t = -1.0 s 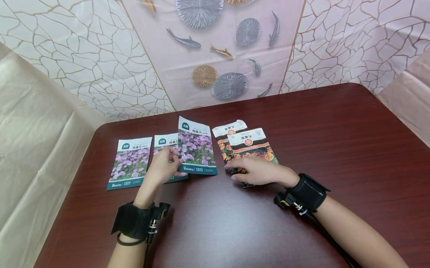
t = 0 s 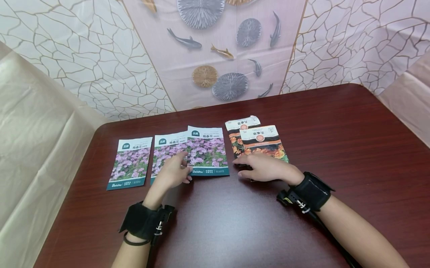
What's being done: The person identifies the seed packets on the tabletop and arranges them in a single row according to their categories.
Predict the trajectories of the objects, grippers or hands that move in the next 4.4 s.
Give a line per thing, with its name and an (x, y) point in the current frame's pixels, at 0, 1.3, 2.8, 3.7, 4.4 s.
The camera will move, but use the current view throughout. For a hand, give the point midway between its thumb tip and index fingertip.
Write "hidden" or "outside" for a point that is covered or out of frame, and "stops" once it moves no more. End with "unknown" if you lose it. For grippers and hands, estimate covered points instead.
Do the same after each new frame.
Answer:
left hand: (195, 159) (202, 169) (207, 174) (227, 178) (244, 177)
right hand: (240, 167) (234, 177) (240, 162) (248, 159) (249, 162)

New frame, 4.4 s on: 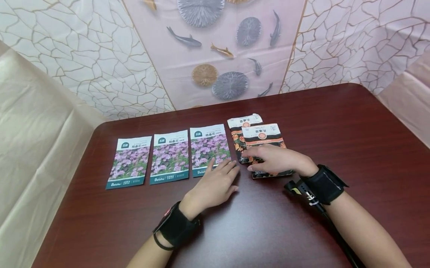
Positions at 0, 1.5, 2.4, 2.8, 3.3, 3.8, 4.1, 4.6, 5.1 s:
orange marigold seed packet: (267, 150) (284, 145) (299, 143) stops
right hand: (249, 161) (266, 151) (280, 146) (264, 149) (263, 156) stops

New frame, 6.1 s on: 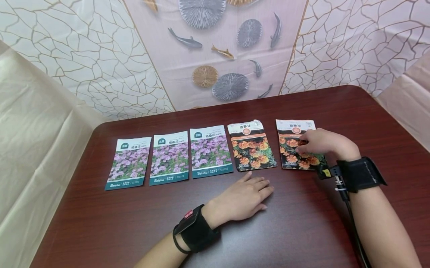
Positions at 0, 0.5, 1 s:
left hand: (274, 197) (268, 191) (262, 188)

